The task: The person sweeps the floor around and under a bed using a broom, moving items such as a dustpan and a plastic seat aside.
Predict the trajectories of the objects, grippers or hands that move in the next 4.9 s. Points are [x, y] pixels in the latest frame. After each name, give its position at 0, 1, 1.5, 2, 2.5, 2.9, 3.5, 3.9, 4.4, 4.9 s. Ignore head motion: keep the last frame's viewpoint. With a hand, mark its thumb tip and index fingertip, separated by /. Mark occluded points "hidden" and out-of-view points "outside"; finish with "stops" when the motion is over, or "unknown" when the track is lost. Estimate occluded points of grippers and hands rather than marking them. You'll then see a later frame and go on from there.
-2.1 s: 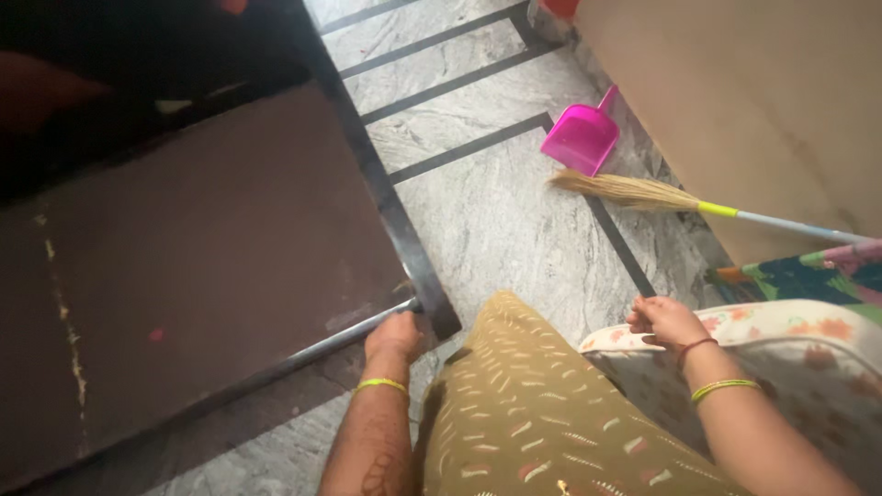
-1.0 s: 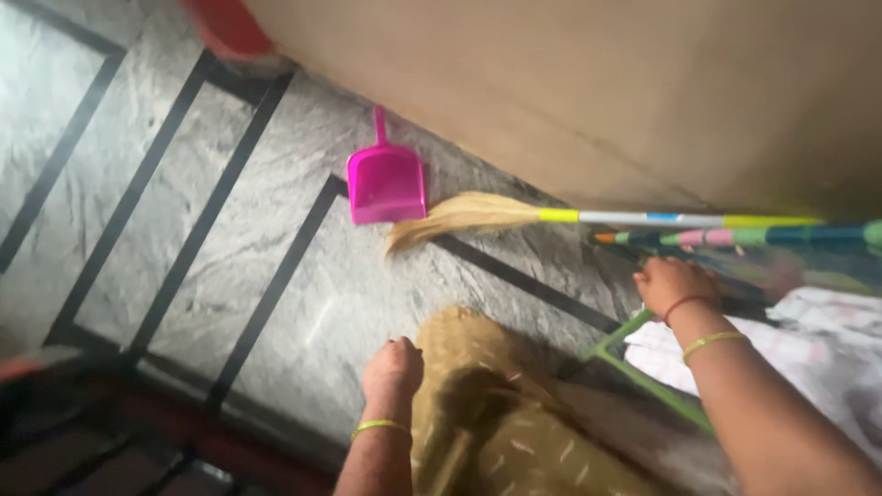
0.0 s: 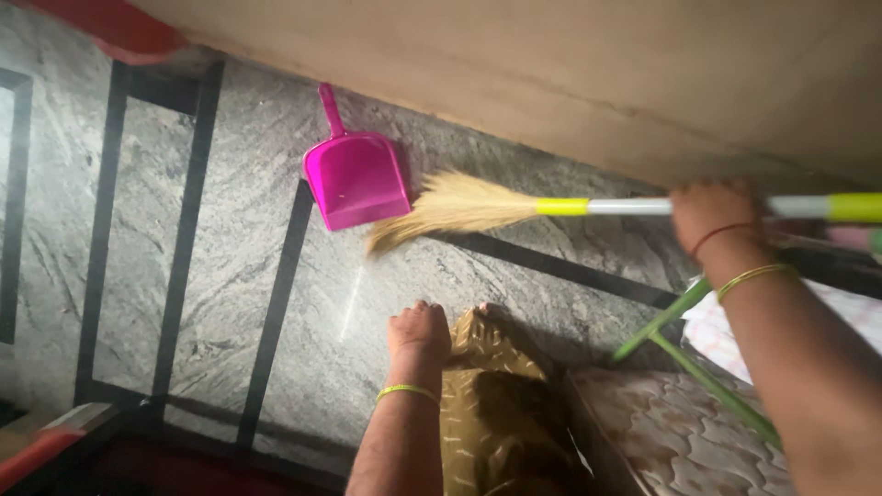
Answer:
grass broom with yellow and grey handle: [604, 207] [457, 455] outside outside outside outside outside outside outside outside
left hand: [435, 319]/[436, 319] outside outside outside outside outside outside outside outside outside
right hand: [686, 204]/[683, 204] [540, 434]/[550, 422] outside outside outside outside outside outside outside outside

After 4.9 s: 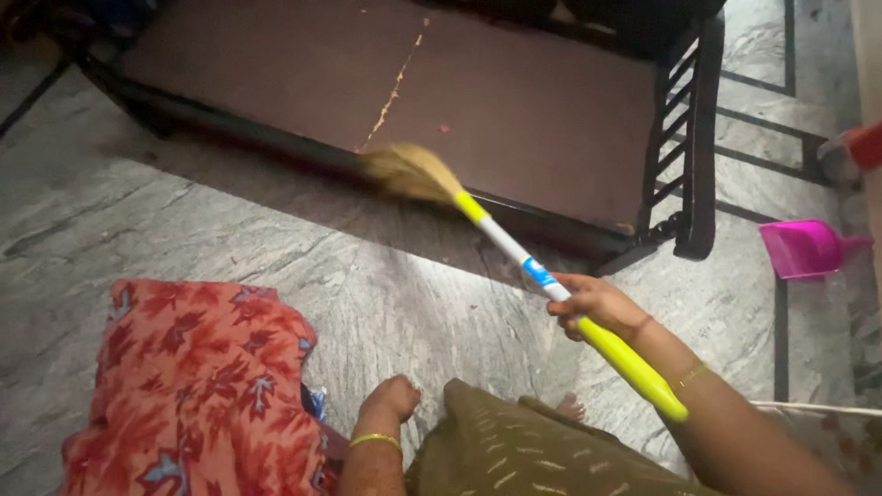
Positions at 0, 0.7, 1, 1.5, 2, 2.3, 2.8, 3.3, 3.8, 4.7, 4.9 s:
grass broom with yellow and grey handle: [489, 225] [589, 204] [496, 168] [668, 148] [489, 152] [646, 115] [562, 132] [649, 185] [476, 162] [465, 153] [461, 172]
left hand: [416, 392]/[405, 392] [441, 361]/[429, 360] [468, 315]/[459, 319] [493, 301]/[480, 304] [492, 272]/[476, 273] [491, 262]/[475, 258] [481, 241]/[465, 238] [449, 242]/[438, 233] [399, 179]/[395, 181] [434, 159]/[439, 182] [445, 165]/[451, 182]
right hand: [553, 309]/[538, 284] [574, 281]/[579, 286] [575, 258]/[571, 256] [636, 215]/[642, 220] [578, 248]/[571, 225] [621, 200]/[623, 205] [613, 231]/[621, 213] [624, 263]/[629, 268] [558, 245]/[559, 237] [564, 243]/[571, 232] [573, 260]/[572, 238]

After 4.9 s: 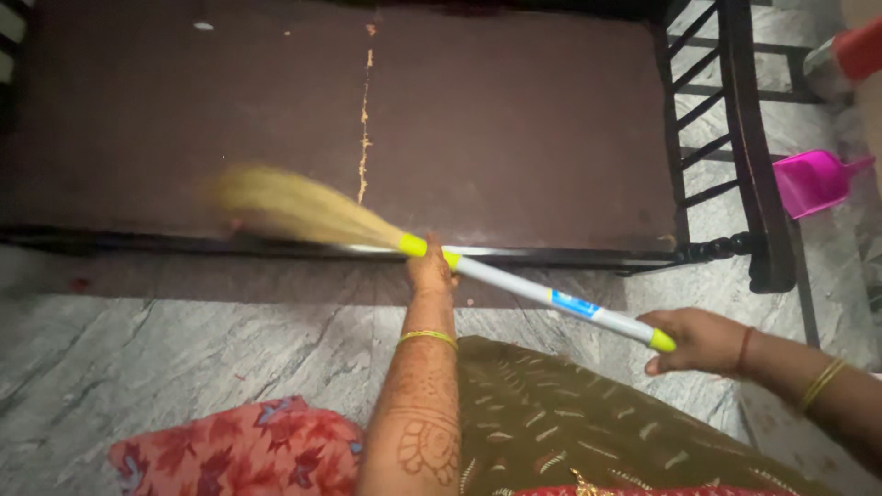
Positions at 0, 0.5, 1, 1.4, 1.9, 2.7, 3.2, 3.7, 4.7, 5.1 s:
grass broom with yellow and grey handle: [464, 265] [694, 121] [626, 142] [701, 100] [532, 168] [493, 166] [491, 211] [500, 177] [389, 193] [377, 181]
left hand: [433, 237]/[442, 248] [458, 209]/[466, 237] [401, 261]/[381, 277] [396, 277]/[377, 289] [384, 286]/[361, 296] [305, 264]/[305, 267] [375, 288]/[371, 293] [408, 287]/[403, 287] [343, 274]/[340, 271] [288, 308]/[290, 308]
right hand: [645, 369]/[627, 323] [698, 169]/[702, 158] [667, 141]/[655, 135] [735, 104]/[735, 93] [575, 181]/[561, 176] [522, 190]/[518, 172] [515, 224]/[513, 215] [513, 204]/[522, 197] [468, 213]/[445, 182] [441, 199]/[435, 174]

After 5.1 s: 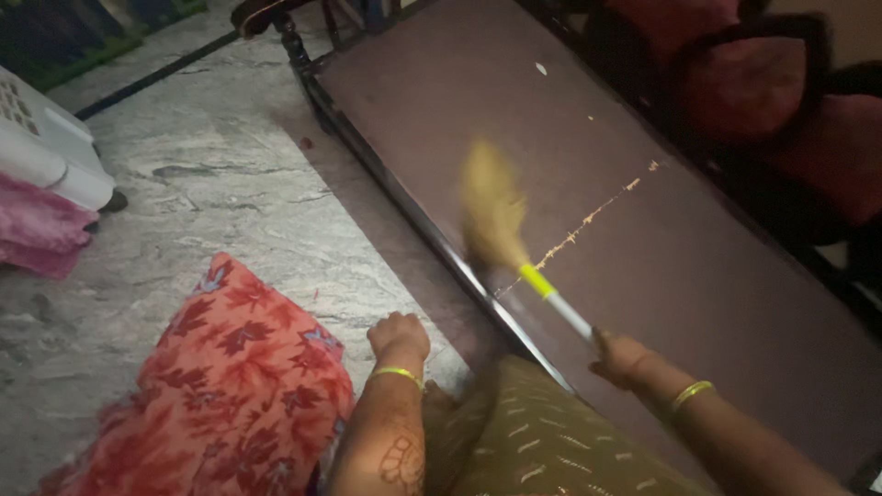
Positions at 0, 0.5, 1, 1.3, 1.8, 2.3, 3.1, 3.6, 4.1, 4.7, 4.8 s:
grass broom with yellow and grey handle: [554, 299] [682, 260] [523, 246] [591, 180] [557, 169] [575, 162] [487, 210] [481, 240] [573, 131] [472, 56] [490, 50]
left hand: [414, 332]/[412, 330] [418, 323]/[408, 317] [417, 302]/[409, 297] [423, 285]/[419, 281] [440, 294]/[429, 291] [439, 299]/[431, 294] [443, 295]/[429, 289] [410, 281]/[403, 276] [379, 289]/[366, 285] [341, 247]/[329, 245] [336, 242]/[323, 240]
right hand: [595, 362]/[604, 336] [633, 294]/[646, 304] [550, 308]/[560, 279] [599, 245]/[608, 236] [604, 250]/[606, 219] [590, 230]/[601, 214] [577, 296]/[555, 272] [579, 320]/[563, 302] [556, 199]/[558, 205] [520, 179]/[535, 151] [505, 168]/[529, 153]

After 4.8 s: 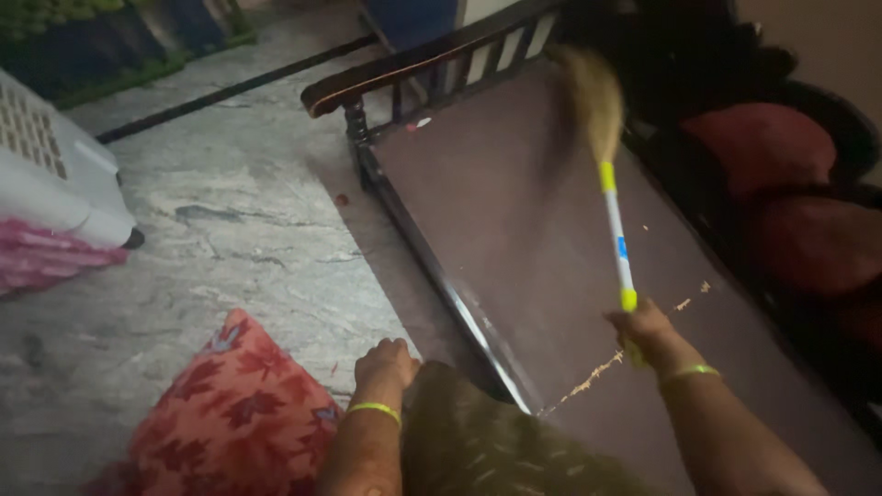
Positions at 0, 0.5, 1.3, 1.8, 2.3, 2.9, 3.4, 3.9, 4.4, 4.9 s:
grass broom with yellow and grey handle: [611, 198] [459, 242] [600, 238] [656, 214] [619, 181] [581, 260] [555, 256] [562, 235] [572, 233] [508, 268]
left hand: [419, 364]/[401, 354] [379, 343]/[368, 332] [458, 307]/[444, 302] [451, 315]/[434, 309] [418, 350]/[403, 345] [456, 295]/[444, 291] [463, 285]/[447, 268] [465, 290]/[445, 281] [474, 294]/[455, 289] [467, 288]/[461, 285]
right hand: [611, 320]/[633, 305] [559, 358]/[556, 332] [702, 380]/[706, 362] [653, 255]/[649, 268] [624, 241]/[637, 222] [606, 341]/[614, 329] [586, 335]/[592, 320] [600, 316]/[609, 292] [623, 324]/[614, 310] [576, 352]/[565, 342]

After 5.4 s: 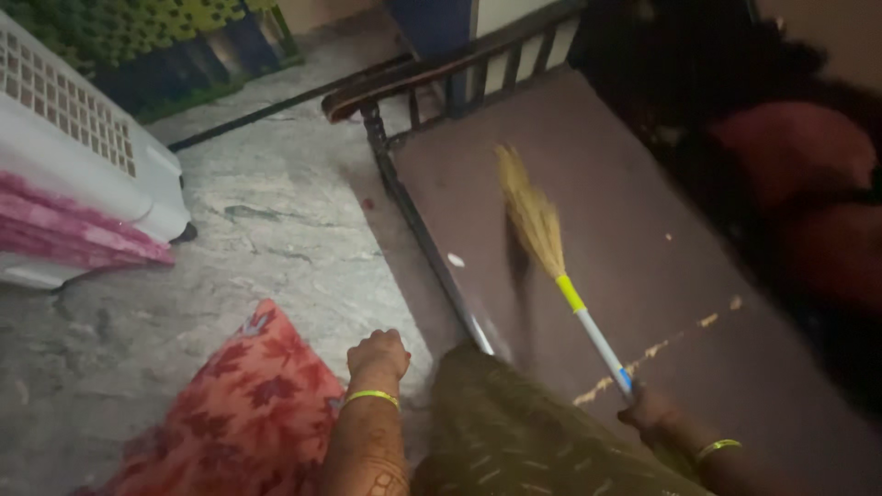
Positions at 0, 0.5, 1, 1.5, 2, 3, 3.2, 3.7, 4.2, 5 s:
grass broom with yellow and grey handle: [582, 314] [583, 392] [629, 452] [636, 484] [716, 465] [562, 280] [638, 279] [588, 146] [557, 143] [550, 161]
left hand: [408, 354]/[394, 342] [414, 482]/[400, 463] outside outside outside [400, 457]/[393, 437] [403, 407]/[396, 390] [376, 307]/[369, 295] [378, 212]/[374, 207] [389, 176]/[394, 180]
right hand: [617, 412]/[632, 381] outside/[623, 489] outside outside outside [577, 422]/[578, 391] [607, 346]/[610, 345] [575, 259]/[596, 238] [596, 273]/[610, 254] [614, 281]/[627, 268]

